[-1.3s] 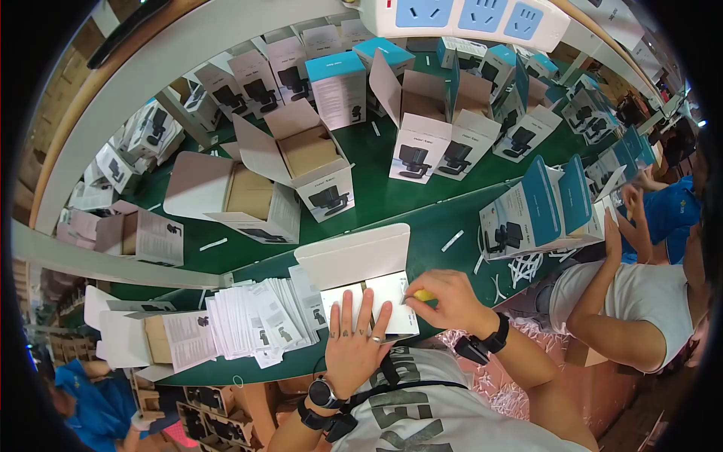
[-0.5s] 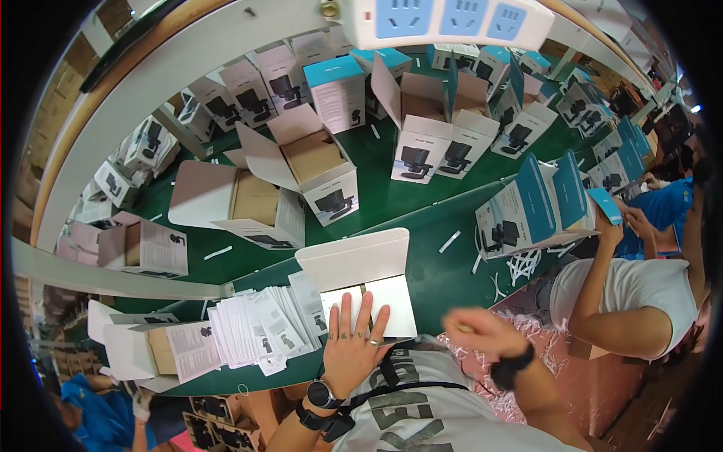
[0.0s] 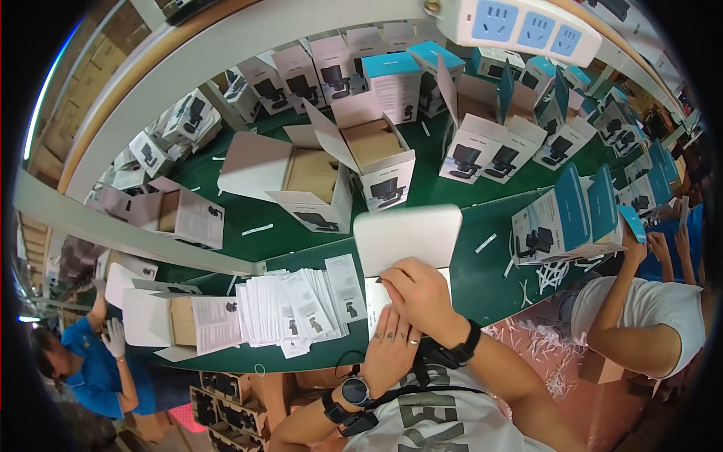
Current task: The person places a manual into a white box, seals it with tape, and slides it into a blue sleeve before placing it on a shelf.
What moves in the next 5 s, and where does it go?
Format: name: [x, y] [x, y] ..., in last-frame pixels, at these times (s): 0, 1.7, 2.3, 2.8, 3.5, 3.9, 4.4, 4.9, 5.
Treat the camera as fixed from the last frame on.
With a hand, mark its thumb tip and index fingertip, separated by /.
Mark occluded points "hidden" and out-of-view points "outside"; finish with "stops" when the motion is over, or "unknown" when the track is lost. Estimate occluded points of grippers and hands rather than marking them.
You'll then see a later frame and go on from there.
white product box with blue lid: [407, 271] [394, 317] [403, 307] [410, 289] [410, 284] [429, 278] [376, 265] [351, 199] [346, 187]
white product box with blue lid: [471, 136] [471, 136] [471, 136] [471, 136] [471, 136] [471, 136] [471, 136] [467, 174] [467, 179]
small yellow pick tool: hidden [368, 320] [512, 291] hidden hidden hidden hidden hidden hidden
left hand: [412, 341]/[416, 317] [394, 354]/[394, 325] [386, 343]/[366, 294] [384, 332]/[384, 307] [413, 337]/[420, 293] [423, 324]/[423, 268] [386, 318]/[378, 251] [272, 176]/[261, 159] [282, 170]/[273, 156]
right hand: [390, 286]/[389, 280] [364, 332]/[359, 324] [492, 311]/[494, 284] [436, 328]/[438, 309] [436, 331]/[430, 315] [436, 336]/[431, 318] [493, 153]/[491, 140] [514, 135]/[517, 122] [502, 159]/[504, 153]

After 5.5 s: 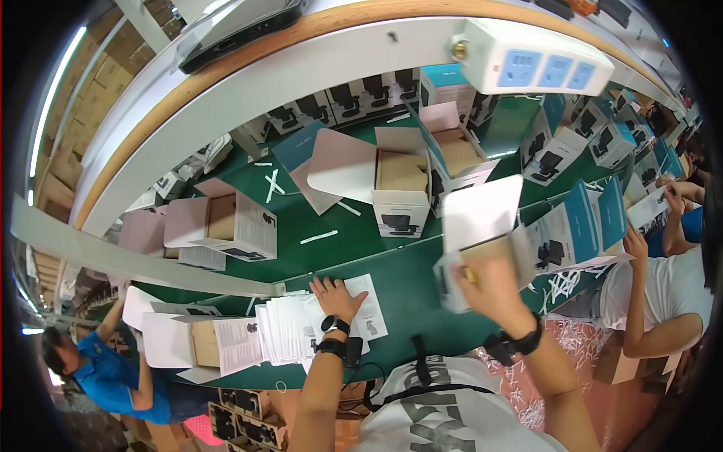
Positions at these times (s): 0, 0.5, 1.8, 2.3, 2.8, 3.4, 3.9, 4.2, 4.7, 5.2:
white product box with blue lid: [483, 258] [467, 292] [441, 280] [441, 281] [440, 282] [442, 269] [454, 261] [460, 262] [445, 306] [439, 321]
small yellow pick tool: [469, 275] [505, 350] [494, 280] [488, 292] [513, 347] [468, 316] [420, 283] [522, 270] [479, 292] [418, 318]
white paper manual: [359, 303] [377, 341] hidden hidden hidden hidden hidden hidden hidden hidden
left hand: [351, 288]/[338, 279] [381, 348]/[326, 319] [442, 335]/[449, 297] unknown
right hand: [455, 278]/[462, 276] [490, 368]/[482, 355] [488, 279]/[492, 276] [479, 289]/[483, 285] [504, 353]/[504, 345] [420, 279]/[422, 274] [416, 289]/[417, 278] [508, 257]/[512, 240] [475, 329]/[462, 306] [405, 333]/[405, 321]

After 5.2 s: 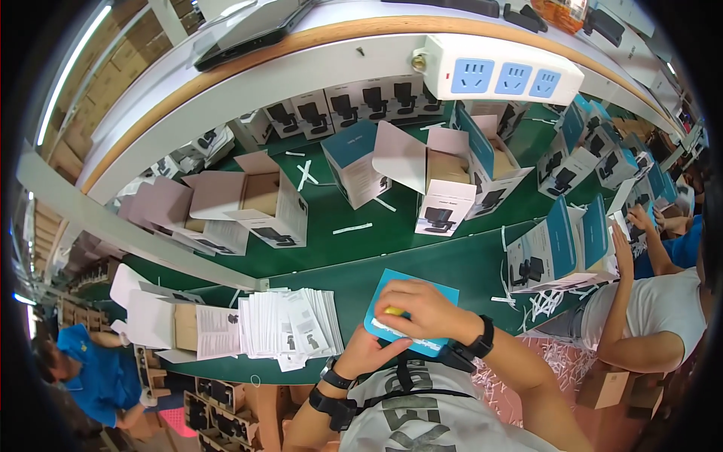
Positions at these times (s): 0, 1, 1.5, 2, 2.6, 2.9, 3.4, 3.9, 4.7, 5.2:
white product box with blue lid: [411, 312] [432, 296] [431, 285] [381, 178] [388, 158] [391, 149] stops
white product box with blue lid: [445, 186] [445, 186] [445, 186] [471, 174] [462, 195] [475, 189] [421, 269] [408, 272] [405, 262] [406, 263]
small yellow pick tool: [393, 311] hidden hidden [488, 202] [473, 206] [505, 217] [410, 308] [438, 342] [449, 282] [457, 274]
white paper manual: hidden hidden hidden hidden hidden hidden [307, 316] [353, 317] hidden hidden
left hand: [403, 346]/[401, 318] [394, 343]/[396, 319] [428, 338]/[439, 293] [371, 198]/[359, 159] [374, 168]/[368, 152] [384, 255]/[381, 235] [323, 327]/[310, 322] [353, 323]/[335, 307] [418, 323]/[421, 281] [417, 320]/[422, 281]
right hand: [379, 324]/[380, 313] [447, 337]/[450, 317] [438, 338]/[438, 323] [484, 200]/[486, 180] [471, 207]/[468, 192] [499, 216]/[495, 209] [388, 303]/[388, 296] [428, 346]/[418, 342] [440, 282]/[445, 270] [445, 271]/[453, 267]

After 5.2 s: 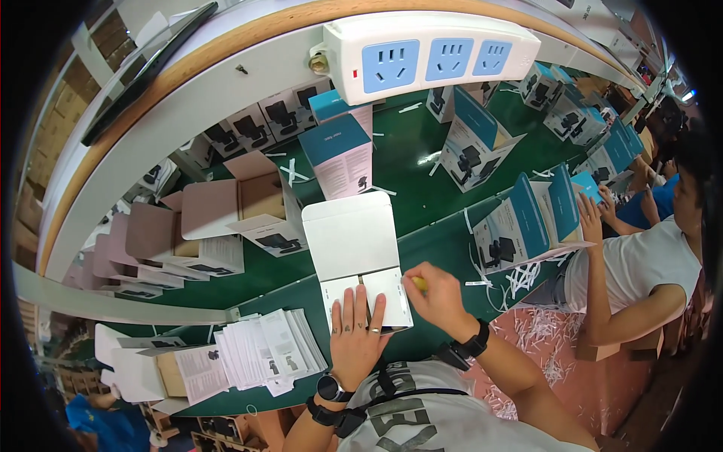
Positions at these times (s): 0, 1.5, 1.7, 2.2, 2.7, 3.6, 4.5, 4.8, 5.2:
white product box with blue lid: [361, 282] [362, 278] [367, 272] [367, 287] [357, 333] [369, 329] [371, 301] [374, 306] [388, 292]
small yellow pick tool: [418, 282] hidden hidden [446, 254] [348, 327] [482, 325] hidden hidden hidden
left hand: [387, 334]/[382, 297] [379, 343]/[380, 327] [380, 348]/[383, 332] [382, 348]/[386, 314] [356, 356]/[353, 341] [358, 364]/[345, 322] [392, 341]/[380, 300] [382, 346]/[368, 297] [368, 344]/[364, 289]
right hand: [404, 282]/[412, 276] [337, 296]/[339, 292] [335, 304]/[334, 297] [426, 264]/[424, 239] [344, 338]/[335, 319] [453, 344]/[454, 314] [398, 339]/[395, 322] [407, 340]/[399, 328] [408, 322]/[405, 311]

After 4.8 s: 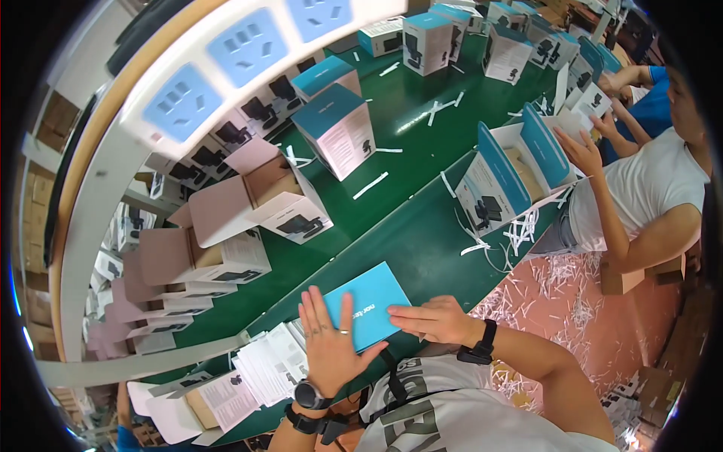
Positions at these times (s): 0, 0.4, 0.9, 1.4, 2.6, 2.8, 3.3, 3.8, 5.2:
white product box with blue lid: [364, 306] [376, 288] [423, 119] [431, 123] stops
white product box with blue lid: [280, 198] [280, 198] [280, 198] [280, 198] [354, 283] [339, 287] [339, 287] [339, 287] hidden
small yellow pick tool: hidden hidden hidden hidden [419, 302] [448, 302] [463, 309] [453, 312] [371, 271]
white paper manual: hidden hidden hidden hidden [297, 361] [303, 353] [266, 380] [283, 349] hidden
left hand: [385, 342]/[355, 298] [369, 343]/[350, 290] [414, 145]/[404, 112] [385, 155]/[369, 122] [318, 348]/[294, 344] [312, 352]/[297, 352] [258, 391]/[255, 390] [295, 354]/[283, 350] unknown
right hand: [408, 331]/[395, 322] [405, 314]/[396, 305] [512, 272]/[509, 267] [493, 331]/[490, 325] [401, 308]/[400, 286] [434, 315]/[432, 304] [450, 318]/[450, 308] [440, 323]/[439, 313] [363, 273]/[366, 268]

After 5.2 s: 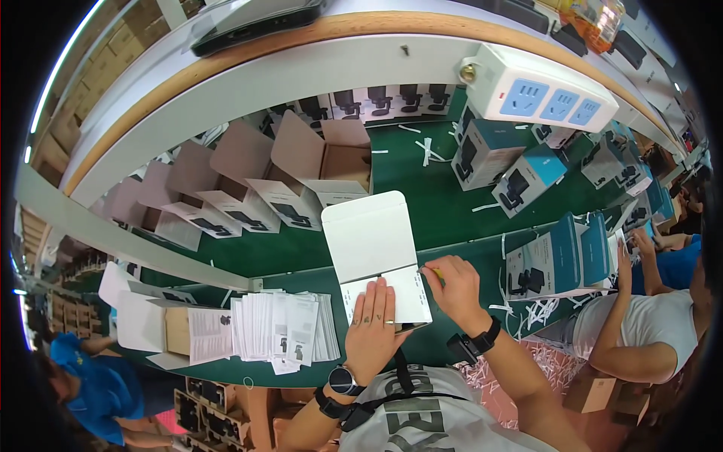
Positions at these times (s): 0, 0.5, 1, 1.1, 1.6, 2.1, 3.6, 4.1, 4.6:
white product box with blue lid: hidden [382, 287] [404, 293] [391, 284] [382, 275] [390, 289] [396, 314] [399, 296] [399, 288]
small yellow pick tool: [436, 273] [432, 297] [445, 308] [448, 310] [465, 300] [479, 291] [516, 296] [451, 337] [441, 337]
right hand: [428, 271]/[433, 268] [419, 306]/[425, 295] [490, 332]/[484, 323] [438, 317]/[434, 306] [357, 304]/[356, 299] [467, 295]/[468, 271] [490, 318]/[496, 284] [431, 332]/[437, 311] [428, 328]/[432, 309]

